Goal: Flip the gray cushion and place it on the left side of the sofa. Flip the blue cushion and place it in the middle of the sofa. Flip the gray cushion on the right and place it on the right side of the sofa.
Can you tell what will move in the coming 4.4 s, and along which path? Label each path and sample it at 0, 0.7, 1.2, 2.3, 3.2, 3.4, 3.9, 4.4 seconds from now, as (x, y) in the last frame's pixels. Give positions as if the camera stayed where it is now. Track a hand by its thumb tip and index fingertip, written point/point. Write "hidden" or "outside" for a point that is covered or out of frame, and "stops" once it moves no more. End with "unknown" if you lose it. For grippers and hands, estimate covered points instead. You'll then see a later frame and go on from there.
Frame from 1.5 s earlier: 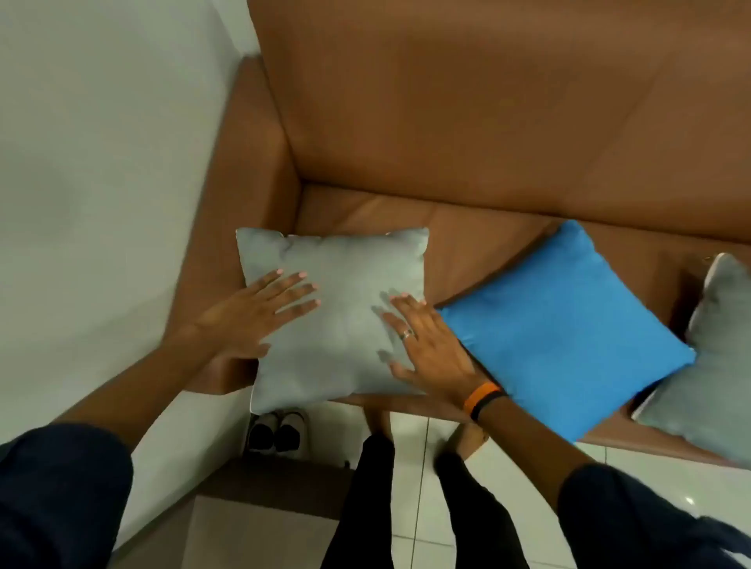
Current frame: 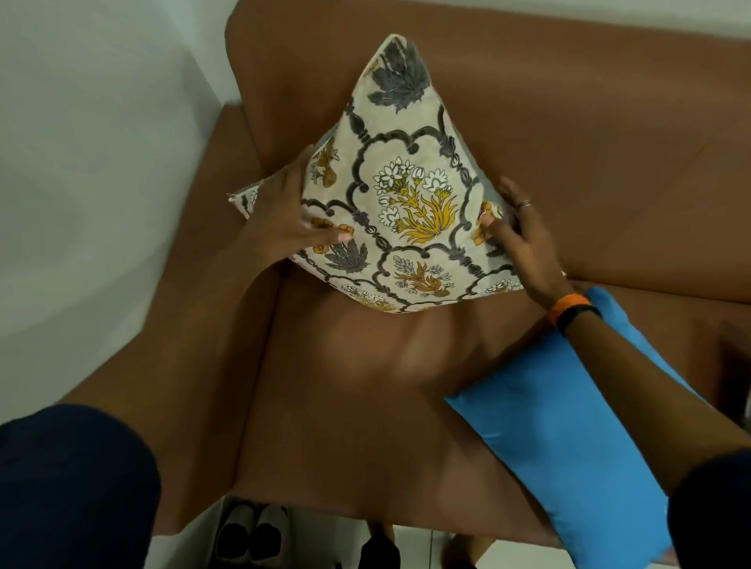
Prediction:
gray cushion with cream floral side: (397, 199) (382, 211) (382, 211) (382, 211) (382, 211) (382, 211) (382, 211) hidden
blue cushion with fan-patterned side: (587, 434) (587, 434) (585, 426) (661, 252) (657, 262) (653, 269) stops
left hand: (352, 237)/(310, 154) (482, 437)/(488, 359) (511, 421)/(510, 392) (630, 303)/(602, 243) (608, 265)/(581, 226) (639, 309)/(625, 270) outside outside
right hand: (477, 225)/(494, 189) (608, 455)/(606, 388) (651, 462)/(638, 423) outside outside outside outside outside

